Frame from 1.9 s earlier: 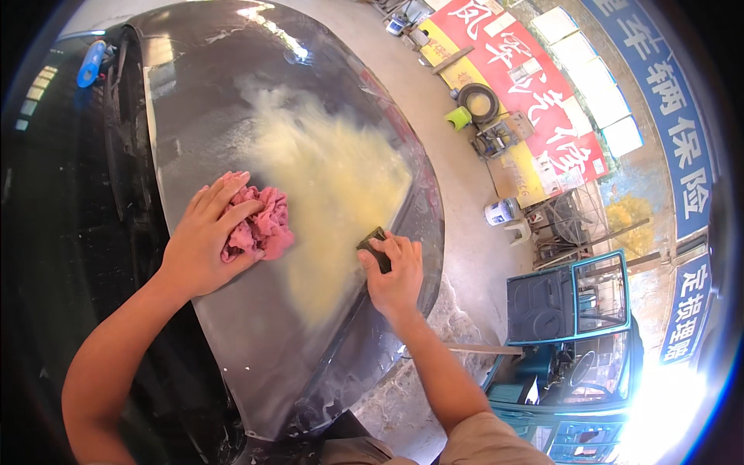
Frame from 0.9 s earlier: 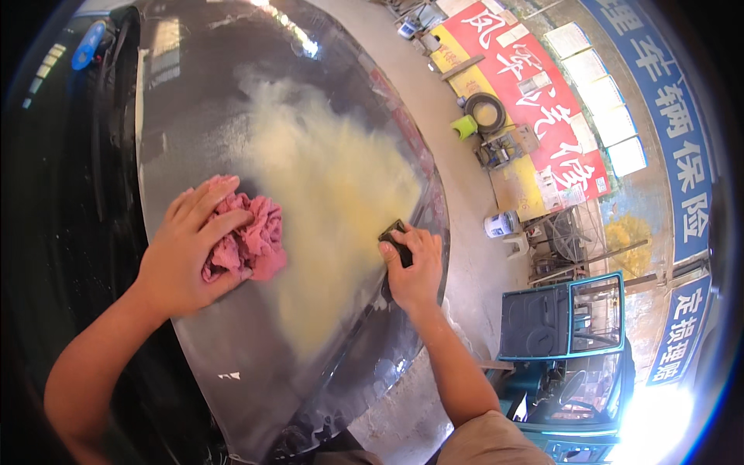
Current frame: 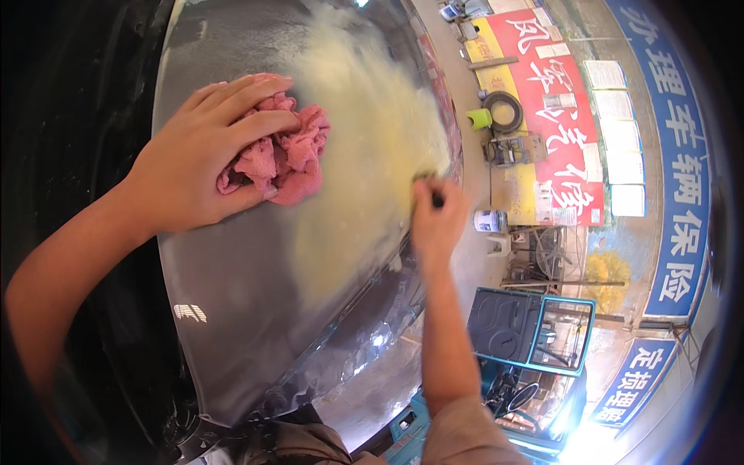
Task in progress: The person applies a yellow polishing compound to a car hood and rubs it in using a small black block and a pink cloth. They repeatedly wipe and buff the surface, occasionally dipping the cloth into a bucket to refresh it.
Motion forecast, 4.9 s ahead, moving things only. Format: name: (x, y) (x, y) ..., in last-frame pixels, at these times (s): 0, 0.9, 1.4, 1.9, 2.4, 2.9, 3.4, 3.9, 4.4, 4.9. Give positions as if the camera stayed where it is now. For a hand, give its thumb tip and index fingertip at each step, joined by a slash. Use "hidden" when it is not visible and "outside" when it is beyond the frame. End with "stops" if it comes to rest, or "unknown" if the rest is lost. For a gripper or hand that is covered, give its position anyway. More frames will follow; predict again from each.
pink cloth: (277, 151) (290, 151) (287, 154) (288, 155) (291, 151) (285, 149) (286, 153) (288, 157) (277, 141) (301, 256)
black sanding block: (429, 192) (474, 159) (474, 156) (472, 164) (466, 172) (464, 171) (470, 156) (473, 160) (336, 281) (432, 315)
left hand: (248, 181)/(284, 121) (255, 185)/(292, 127) (252, 187)/(288, 123) (256, 185)/(293, 127) (248, 181)/(287, 122) (252, 179)/(290, 119) (253, 184)/(291, 123) (251, 188)/(286, 126) (259, 182)/(295, 118) (315, 260)/(314, 248)
right hand: (417, 191)/(427, 189) (461, 158)/(466, 164) (461, 153)/(465, 158) (459, 163)/(463, 165) (446, 171)/(450, 173) (446, 170)/(450, 173) (458, 155)/(462, 163) (458, 157)/(460, 161) (310, 287)/(331, 272) (415, 317)/(434, 308)

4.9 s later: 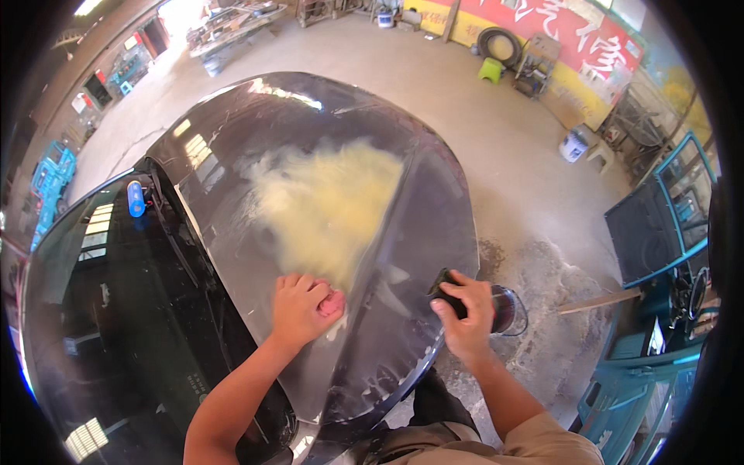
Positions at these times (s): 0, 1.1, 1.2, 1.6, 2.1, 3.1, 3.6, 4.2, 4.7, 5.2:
pink cloth: (328, 302) (533, 205) (527, 209) (501, 222) (523, 245) (513, 250) (514, 247) (529, 262) (529, 292) (523, 317)
black sanding block: (450, 294) (531, 253) (524, 252) (515, 250) (531, 272) (522, 278) (523, 275) (535, 290) (537, 316) (534, 334)
left hand: (342, 300)/(331, 294) (536, 190)/(524, 198) (525, 199)/(509, 196) (361, 232)/(338, 208) (347, 178)/(324, 163) (411, 188)/(398, 164) (359, 286)/(335, 257) (345, 206)/(319, 191) (365, 294)/(340, 268) (299, 247)/(277, 228)
right hand: (434, 303)/(446, 288) (549, 228)/(519, 223) (543, 227)/(511, 227) (533, 226)/(504, 225) (549, 250)/(523, 251) (540, 256)/(514, 257) (539, 254)/(515, 253) (554, 268)/(531, 266) (558, 291)/(534, 290) (547, 306)/(523, 306)

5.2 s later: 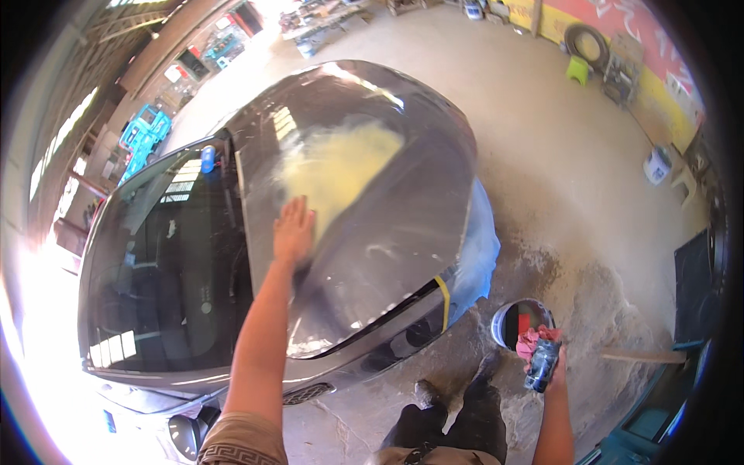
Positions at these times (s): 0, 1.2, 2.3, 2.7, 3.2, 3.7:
pink cloth: (536, 342) hidden (361, 197) (325, 219) (283, 286) (301, 164)
black sanding block: (542, 365) hidden (394, 215) (368, 225) (479, 199) (527, 202)
left hand: (313, 213)/(301, 196) (247, 173)/(232, 166) (294, 199)/(291, 191) (331, 222)/(321, 203) (286, 287)/(263, 274) (305, 149)/(294, 146)
right hand: (566, 336)/(541, 329) (501, 340)/(502, 341) (395, 161)/(369, 193) (365, 178)/(344, 193) (481, 154)/(456, 166) (531, 162)/(509, 170)

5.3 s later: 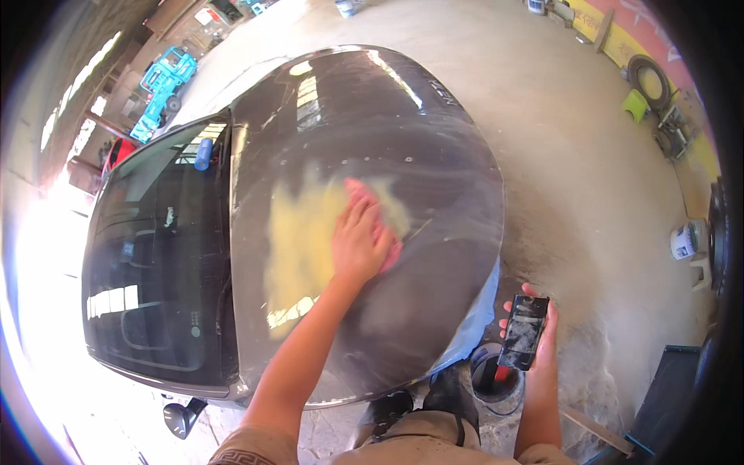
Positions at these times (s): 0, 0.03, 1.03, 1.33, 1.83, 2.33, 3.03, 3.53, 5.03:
pink cloth: (378, 227) (389, 218) (306, 283) (295, 282) (293, 288) (296, 284) (294, 285) (294, 282) (289, 280)
black sanding block: (523, 332) (525, 334) (517, 294) (463, 224) (451, 218) (447, 207) (458, 212) (436, 200) (344, 299)
left hand: (376, 235)/(368, 211) (394, 224)/(386, 202) (304, 282)/(297, 262) (288, 283)/(284, 265) (285, 286)/(283, 269) (286, 286)/(283, 267) (285, 286)/(283, 268) (284, 280)/(281, 264) (280, 274)/(272, 261)
right hand: (556, 297)/(528, 284) (558, 300)/(530, 287) (522, 277)/(520, 257) (451, 234)/(462, 213) (437, 222)/(448, 205) (431, 206)/(442, 194) (442, 214)/(453, 199) (423, 204)/(433, 188) (348, 331)/(333, 320)

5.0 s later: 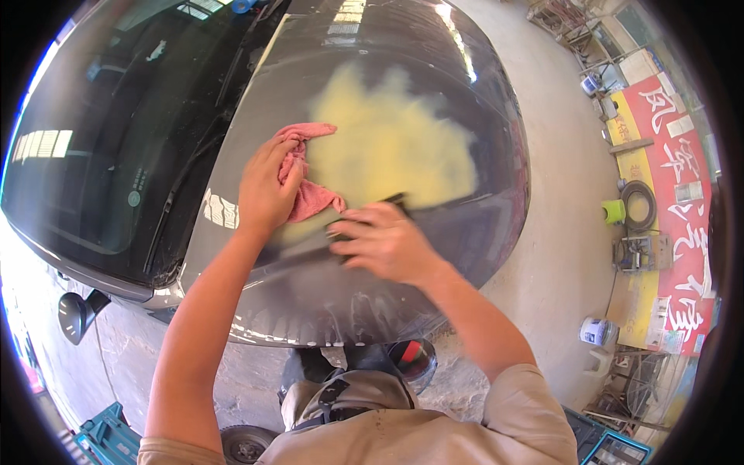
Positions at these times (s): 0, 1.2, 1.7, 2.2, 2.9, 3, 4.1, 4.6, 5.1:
pink cloth: (305, 174) (306, 173) (309, 171) (302, 174) (315, 169) (304, 176) (305, 177) (301, 189) (434, 199)
black sanding block: (370, 227) (440, 211) (421, 192) (382, 192) (364, 140) (363, 185) (372, 190) (359, 202) (376, 221)
left hand: (299, 163)/(292, 142) (301, 162)/(296, 142) (304, 162)/(299, 141) (299, 165)/(292, 144) (310, 165)/(304, 144) (304, 167)/(296, 146) (305, 166)/(297, 147) (292, 160)/(289, 168) (446, 117)/(433, 141)
right hand: (355, 265)/(346, 245) (405, 238)/(404, 220) (397, 211)/(396, 192) (358, 209)/(358, 192) (338, 169)/(342, 151) (343, 208)/(346, 189) (350, 214)/(355, 196) (335, 228)/(340, 213) (482, 171)/(447, 133)

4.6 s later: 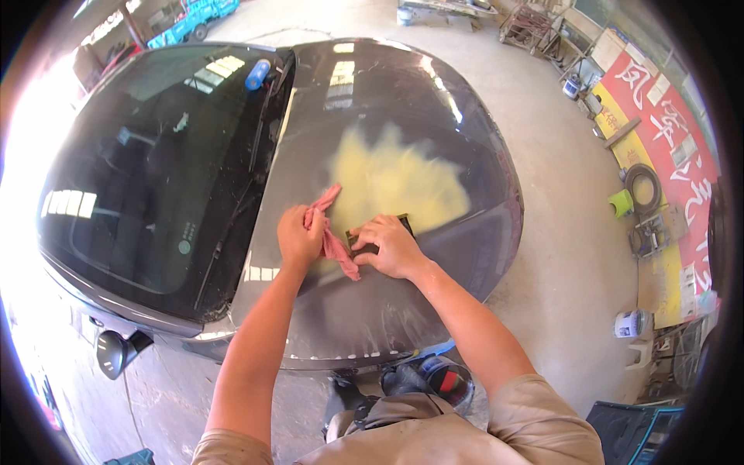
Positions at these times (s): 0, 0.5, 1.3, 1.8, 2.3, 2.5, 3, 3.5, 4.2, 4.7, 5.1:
pink cloth: (330, 232) (431, 219) (405, 174) (471, 230) (463, 255) (460, 254) (458, 252) (455, 250) (464, 254) stops
black sanding block: (378, 236) (391, 243) (378, 237) (383, 199) (393, 220) (405, 172) (414, 171) (410, 160) (404, 226) (396, 222) (402, 192)
left hand: (320, 209)/(318, 217) (426, 156)/(423, 177) (410, 246)/(391, 221) (401, 204)/(382, 192) (401, 223)/(382, 209) (408, 184)/(388, 174) (414, 181)/(393, 172) (411, 173)/(391, 163) (408, 227)/(390, 212) (400, 227)/(381, 214) (404, 199)/(382, 189)
right hand: (361, 259)/(364, 247) (462, 189)/(431, 168) (416, 142)/(394, 142) (479, 216)/(480, 200) (446, 268)/(464, 241) (443, 268)/(462, 241) (439, 267)/(459, 239) (437, 266)/(458, 238) (444, 267)/(465, 238) stops

